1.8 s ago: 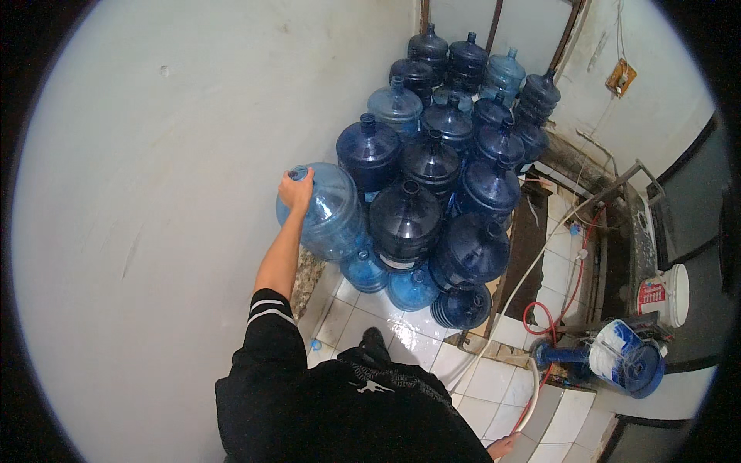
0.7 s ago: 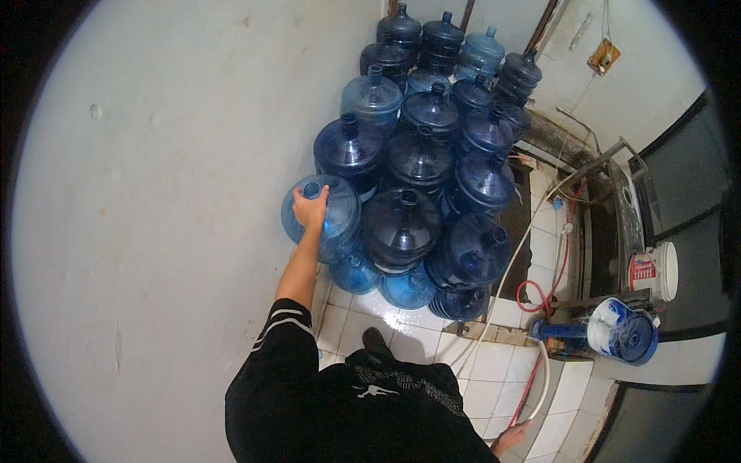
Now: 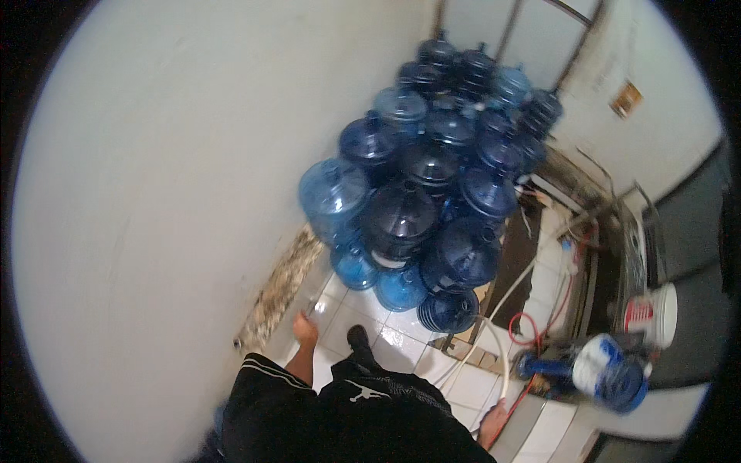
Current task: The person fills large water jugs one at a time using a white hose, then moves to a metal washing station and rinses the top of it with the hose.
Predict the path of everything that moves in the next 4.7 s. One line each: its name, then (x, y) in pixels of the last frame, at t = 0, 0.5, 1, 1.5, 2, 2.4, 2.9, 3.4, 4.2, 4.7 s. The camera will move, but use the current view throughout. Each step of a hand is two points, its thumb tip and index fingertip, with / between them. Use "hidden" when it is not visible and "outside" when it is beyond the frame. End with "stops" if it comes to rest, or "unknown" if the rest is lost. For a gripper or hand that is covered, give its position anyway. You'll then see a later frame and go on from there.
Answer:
white hose: (505, 361) (439, 360) (360, 448) outside outside outside outside outside outside outside
left hand: (311, 319)/(305, 315) outside outside outside outside outside outside outside outside outside
right hand: (505, 401)/(492, 417) (477, 370)/(483, 384) (403, 438)/(424, 436) outside outside outside outside outside outside outside

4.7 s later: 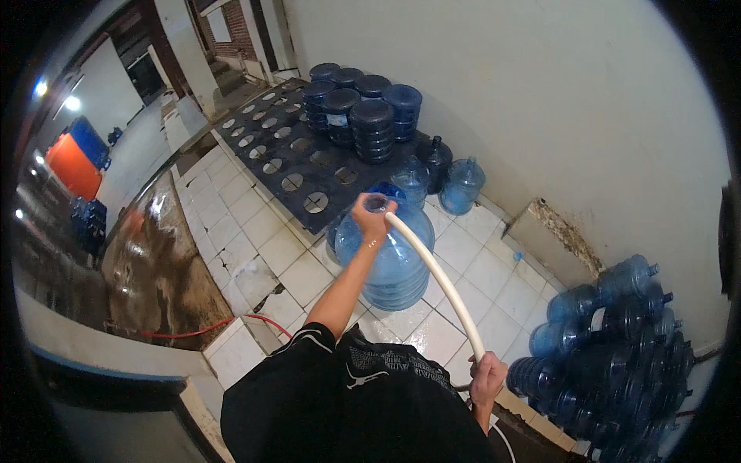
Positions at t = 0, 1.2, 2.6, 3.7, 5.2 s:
white hose: (446, 281) (516, 260) (545, 328) outside (551, 347)
light blue water jug: (388, 255) (390, 216) (500, 289) (551, 284) (551, 285)
left hand: (392, 202)/(382, 199) (283, 170)/(288, 170) (538, 275)/(530, 262) (570, 283)/(567, 271) (442, 281)/(436, 286)
right hand: (488, 355)/(473, 365) (534, 330)/(511, 340) (531, 385)/(511, 383) (473, 462)/outside (544, 388)/(530, 397)

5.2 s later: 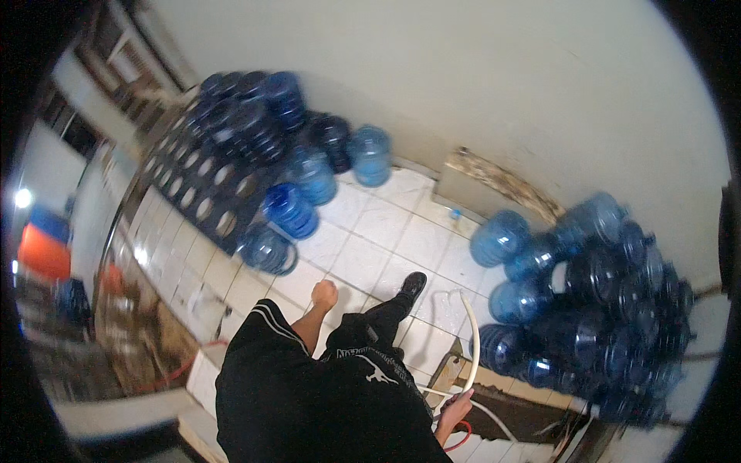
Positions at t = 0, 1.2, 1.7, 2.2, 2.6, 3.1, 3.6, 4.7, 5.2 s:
white hose: (476, 341) (267, 259) (265, 277) (252, 283) (242, 285) (272, 280) (302, 291) (325, 225) (312, 298)
gray-blue water jug with label: (267, 250) (267, 250) (270, 258) (260, 261) (259, 251) (271, 271) (270, 251) (234, 222) (244, 195)
left hand: (333, 285)/(332, 290) (251, 255)/(241, 247) (262, 257)/(252, 249) (240, 244)/(229, 241) (234, 234)/(220, 233) (241, 232)/(229, 232) (185, 225)/(184, 225) (129, 220)/(131, 217) (160, 165)/(160, 168)
right hand: (472, 392)/(454, 403) (281, 281)/(285, 301) (273, 298)/(275, 315) (268, 311)/(276, 334) (274, 333)/(287, 359) (316, 348)/(322, 370) (344, 369)/(334, 384) (364, 302)/(354, 322) (335, 377)/(325, 389)

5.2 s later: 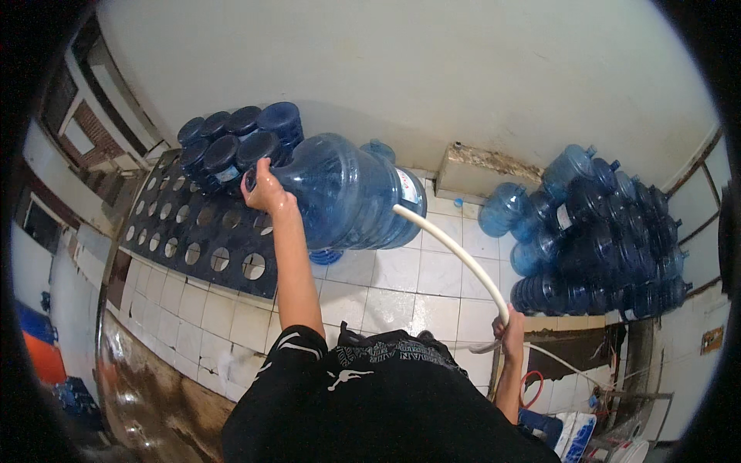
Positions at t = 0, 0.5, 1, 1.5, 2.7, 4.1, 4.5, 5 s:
white hose: (463, 255) (454, 274) (514, 281) (565, 364) (572, 401) (510, 267) (442, 237) (380, 224)
gray-blue water jug with label: (345, 194) (393, 221) (461, 259) (517, 253) (516, 237) (507, 244) stops
bright blue water jug: (326, 255) (326, 255) (326, 255) (326, 255) (326, 255) (326, 255) (326, 255) (319, 235)
left hand: (265, 158)/(254, 166) (399, 175)/(389, 170) (486, 242)/(478, 230) (537, 235)/(521, 219) (524, 239)/(517, 230) (380, 326)/(384, 334) (344, 292)/(346, 298) (325, 227)/(307, 222)
right hand: (511, 304)/(504, 324) (505, 331)/(493, 353) (530, 334)/(510, 351) (540, 404)/(524, 402) (544, 423)/(547, 437) (536, 295)/(531, 314) (482, 253)/(488, 274) (416, 228)/(426, 244)

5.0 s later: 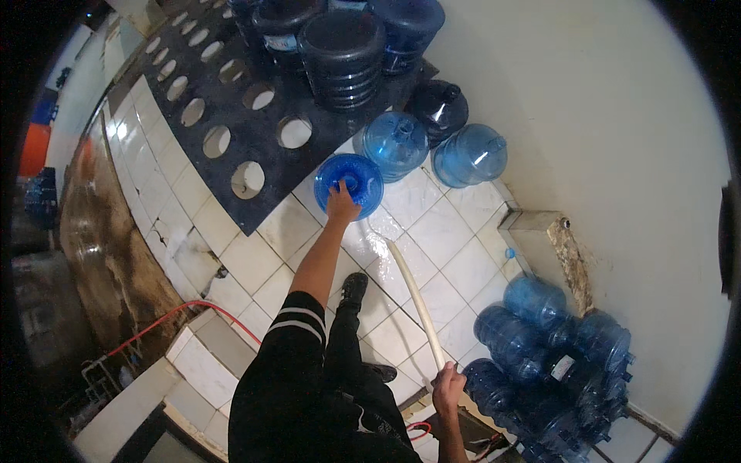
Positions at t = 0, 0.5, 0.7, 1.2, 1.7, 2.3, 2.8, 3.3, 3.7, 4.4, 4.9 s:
white hose: (420, 303) (386, 305) (395, 310) (477, 357) (511, 418) (522, 430) (569, 430) (563, 433) (535, 427) (489, 450) outside
bright blue water jug: (348, 186) (350, 206) (352, 220) (402, 261) (465, 310) (501, 312) (542, 335) (544, 353) (530, 326) (495, 356) (481, 403)
left hand: (357, 205)/(341, 181) (361, 223)/(348, 208) (361, 225)/(346, 213) (420, 265)/(398, 253) (532, 346)/(530, 333) (529, 297)/(517, 287) (562, 340)/(566, 329) (580, 362)/(579, 351) (586, 278)/(575, 267) (537, 384)/(543, 371) (502, 425)/(512, 406)
right hand: (450, 363)/(442, 384) (426, 359)/(421, 379) (432, 369)/(426, 388) (490, 418)/(471, 432) outside outside outside outside outside outside outside

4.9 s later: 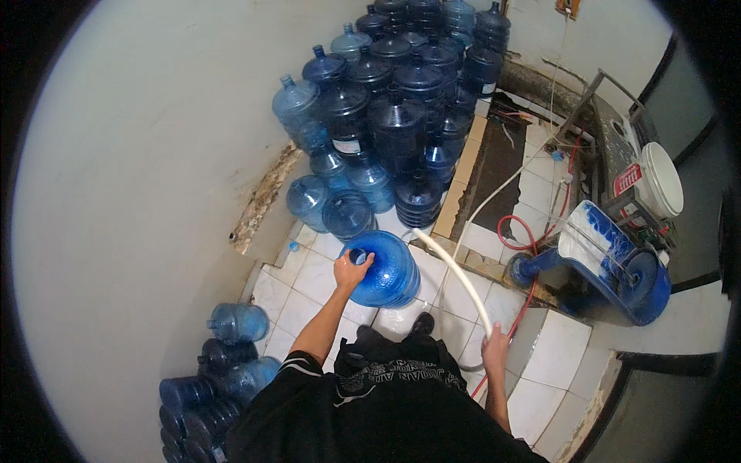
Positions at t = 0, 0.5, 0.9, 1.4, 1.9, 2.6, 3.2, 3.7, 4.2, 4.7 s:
white hose: (463, 278) (569, 303) (568, 285) (542, 276) (481, 239) (314, 300) (258, 357) (287, 345) (271, 367) (237, 338)
bright blue water jug: (380, 269) (397, 244) (390, 236) stops
light blue water jug: (254, 379) (254, 379) (254, 379) (254, 379) (254, 379) (254, 379) (254, 379) (261, 379) (266, 373) (247, 349)
left hand: (373, 255)/(353, 252) (404, 238)/(386, 236) (396, 236)/(382, 232) (404, 235)/(386, 229) (369, 274)/(370, 277) (318, 408)/(332, 414) (260, 390)/(255, 399) (247, 381)/(240, 386) (239, 378)/(237, 385) (211, 364)/(208, 369)
right hand: (494, 325)/(487, 342) (558, 380)/(539, 384) (556, 365)/(533, 372) (535, 343)/(516, 352) (516, 292)/(506, 311) (361, 301)/(381, 310) (271, 348)/(290, 355) (291, 347)/(305, 349) (284, 360)/(303, 368) (279, 343)/(294, 342)

